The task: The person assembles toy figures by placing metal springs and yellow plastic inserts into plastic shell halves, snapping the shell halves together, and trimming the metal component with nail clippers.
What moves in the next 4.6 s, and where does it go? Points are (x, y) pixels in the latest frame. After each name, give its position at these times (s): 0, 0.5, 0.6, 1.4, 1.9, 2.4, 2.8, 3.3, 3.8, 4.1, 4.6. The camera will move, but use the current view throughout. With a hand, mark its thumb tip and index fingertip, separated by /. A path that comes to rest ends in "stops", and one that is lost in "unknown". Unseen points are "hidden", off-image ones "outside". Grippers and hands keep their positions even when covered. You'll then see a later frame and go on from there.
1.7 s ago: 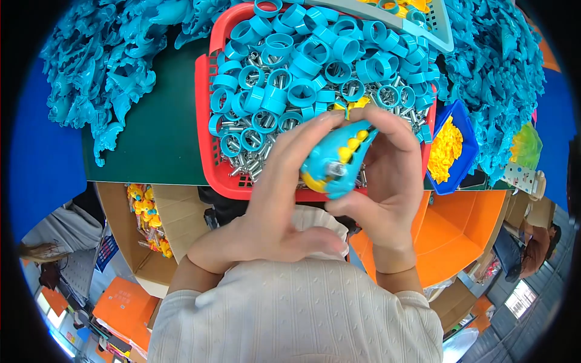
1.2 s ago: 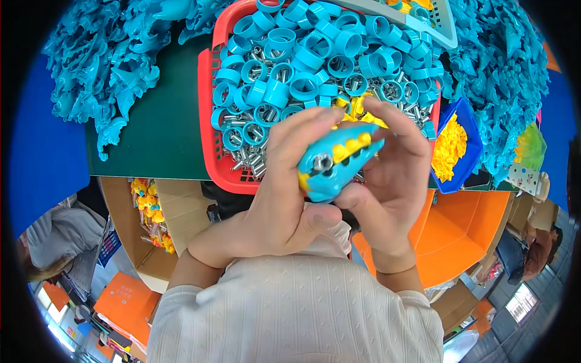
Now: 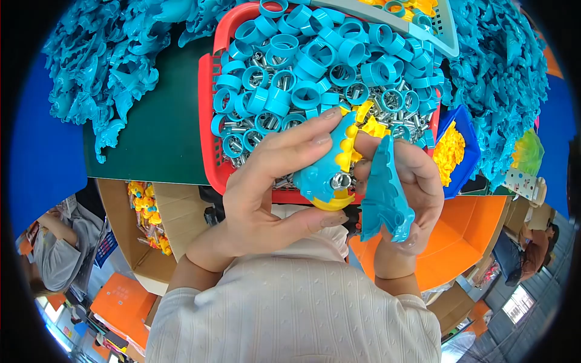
teal toy shell with yellow belly and spring: (327, 171) (327, 174) (331, 175) (335, 181) (341, 182) (345, 183) (344, 185) (327, 165) (323, 203) (340, 186) (341, 171)
plain teal shell half: (385, 194) (384, 196) (382, 202) (373, 185) (373, 177) (374, 181) (371, 182) (346, 177) (332, 214) (348, 201) (343, 188)
left hand: (336, 220)/(330, 140) (331, 225)/(329, 151) (332, 222)/(331, 151) (333, 217)/(332, 156) (329, 218)/(336, 161) (331, 221)/(340, 164) (337, 222)/(346, 163) (359, 239)/(343, 138) (341, 238)/(336, 168) (345, 236)/(342, 151) (341, 211)/(337, 145)
right hand: (411, 257)/(397, 145) (426, 232)/(375, 135) (413, 241)/(372, 137) (376, 238)/(378, 139) (381, 226)/(379, 134) (382, 225)/(375, 142) (374, 221)/(372, 148) (327, 213)/(369, 125) (346, 216)/(352, 173) (378, 210)/(374, 169) (354, 204)/(372, 151)

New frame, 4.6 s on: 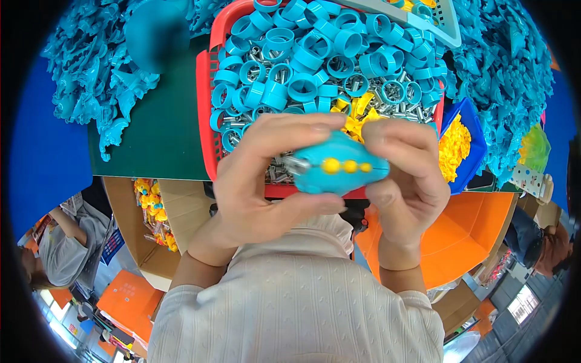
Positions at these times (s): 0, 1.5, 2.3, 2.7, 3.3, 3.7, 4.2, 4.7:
teal toy shell with yellow belly and spring: (338, 163) (288, 147) (300, 181) (308, 178) (303, 165) (298, 170) (306, 179) (310, 157)
plain teal shell half: (340, 181) (301, 117) (328, 163) (337, 163) (336, 172) (330, 156) (340, 170) (343, 154)
left hand: (340, 205)/(332, 136) (213, 113)/(298, 113) (279, 232)/(291, 132) (317, 241)/(314, 152) (340, 235)/(313, 145) (333, 238)/(291, 143) (339, 245)/(299, 143) (346, 222)/(317, 126)
right hand: (351, 198)/(369, 142) (374, 164)/(371, 137) (338, 260)/(346, 165) (331, 241)/(348, 182) (336, 204)/(327, 143) (332, 197)/(326, 159) (331, 213)/(335, 183) (332, 190)/(346, 163)

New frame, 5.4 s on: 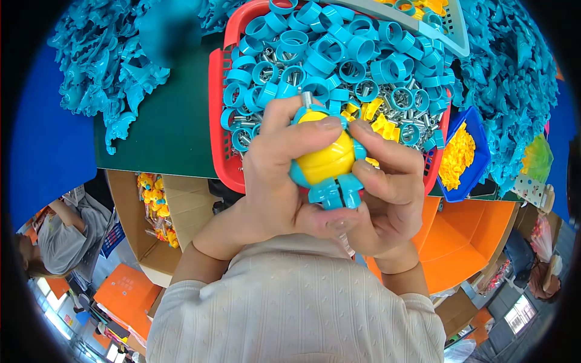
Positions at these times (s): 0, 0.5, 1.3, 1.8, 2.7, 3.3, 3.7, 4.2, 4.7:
teal toy shell with yellow belly and spring: (324, 158) (341, 149) (327, 177) (341, 171) (341, 156) (325, 179) (331, 157) (329, 159) (314, 174)
plain teal shell half: (356, 158) (372, 150) (364, 168) (378, 172) (371, 155) (355, 175) (364, 162) (357, 187) (347, 194)
left hand: (355, 224)/(333, 132) (362, 223)/(349, 110) (349, 243)/(333, 162) (317, 241)/(308, 87) (361, 235)/(338, 110) (355, 244)/(338, 151) (366, 239)/(343, 123) (362, 224)/(346, 121) (344, 229)/(322, 159)
right hand: (335, 196)/(360, 174) (349, 186)/(378, 159) (350, 200)/(361, 184) (376, 204)/(382, 161) (355, 189)/(371, 164) (345, 219)/(349, 175) (342, 215)/(358, 172) (348, 195)/(362, 164) (338, 198)/(352, 180)

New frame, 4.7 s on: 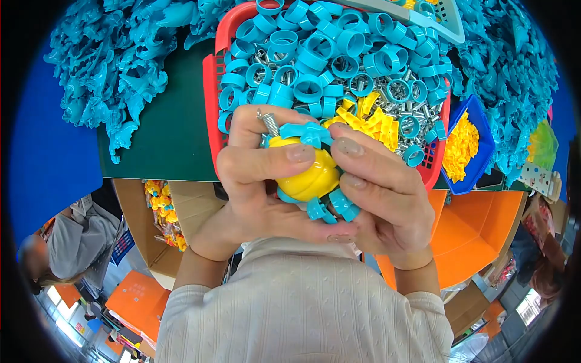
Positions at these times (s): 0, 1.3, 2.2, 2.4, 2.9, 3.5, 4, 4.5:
teal toy shell with yellow belly and spring: (307, 172) (319, 156) (336, 138) (328, 151) (341, 144) (328, 157) (299, 114) (281, 116)
plain teal shell half: (342, 191) (358, 177) (374, 133) (367, 148) (373, 140) (384, 140) (396, 76) (406, 76)
left hand: (343, 227)/(312, 156) (351, 218)/(320, 132) (348, 208)/(330, 107) (348, 216)/(328, 118) (351, 206)/(363, 143) (353, 203)/(346, 154) (321, 185)/(254, 84) (309, 186)/(236, 80)
right hand: (334, 195)/(344, 176) (366, 182)/(359, 162) (363, 191)/(361, 98) (355, 197)/(356, 105) (364, 172)/(351, 95) (415, 148)/(376, 85) (426, 71)/(412, 38) (362, 111)/(356, 93)

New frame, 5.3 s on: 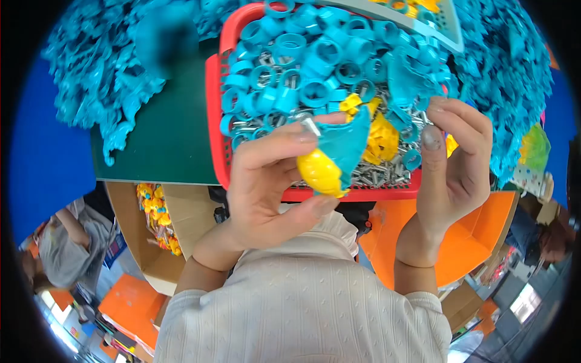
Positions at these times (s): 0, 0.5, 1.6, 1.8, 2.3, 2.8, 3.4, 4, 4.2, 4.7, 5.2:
teal toy shell with yellow belly and spring: (334, 156) (347, 159) (377, 155) (370, 151) (368, 151) (388, 188) (386, 212) (371, 241) (360, 245) (337, 233) (330, 168)
nail clippers with bunch of keys: hidden hidden hidden (513, 180) (542, 178) (459, 124) (419, 119) (420, 127) (416, 145) (378, 166) (366, 130)
left hand: (333, 209)/(311, 144) (351, 211)/(296, 117) (392, 200)/(333, 102) (374, 196)/(324, 102) (373, 193)/(315, 98) (361, 232)/(365, 146) (359, 249)/(401, 179) (315, 272)/(391, 190) (301, 283)/(386, 196) (304, 266)/(356, 210) (324, 206)/(339, 135)
right hand: (429, 127)/(433, 113) (515, 185)/(517, 185) (510, 177)/(503, 178) (515, 183)/(512, 179) (543, 192)/(545, 181) (490, 106)/(464, 86) (474, 89)/(419, 80) (476, 102)/(446, 72) (457, 118)/(447, 79) (415, 164)/(398, 141) (389, 125)/(375, 117)

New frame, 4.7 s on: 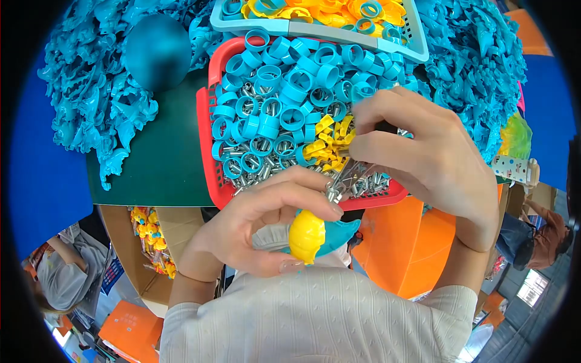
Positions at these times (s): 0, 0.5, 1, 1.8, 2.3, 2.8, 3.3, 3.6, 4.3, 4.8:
teal toy shell with yellow belly and spring: (318, 236) (308, 181) (306, 179) (301, 166) (286, 151) (287, 155) (313, 185) (323, 201) (326, 197) (325, 192)
nail clippers with bunch of keys: (350, 176) (337, 147) (332, 136) (343, 188) (351, 192) (402, 156) (399, 212) (375, 204) (369, 213) (368, 211)
left hand: (293, 268)/(332, 214) (306, 215)/(313, 153) (301, 214)/(310, 154) (314, 204)/(273, 127) (299, 184)/(241, 108) (295, 189)/(238, 111) (317, 219)/(288, 143) (322, 235)/(328, 180) (314, 225)/(345, 192) (321, 208)/(344, 193)
right hand: (382, 170)/(363, 153) (357, 140)/(342, 135) (363, 158)/(360, 143) (381, 159)/(396, 149) (341, 241)/(354, 220) (420, 187)/(416, 178) (426, 242)/(419, 207) (383, 229)/(382, 198) (382, 233)/(375, 205) (380, 228)/(374, 204)

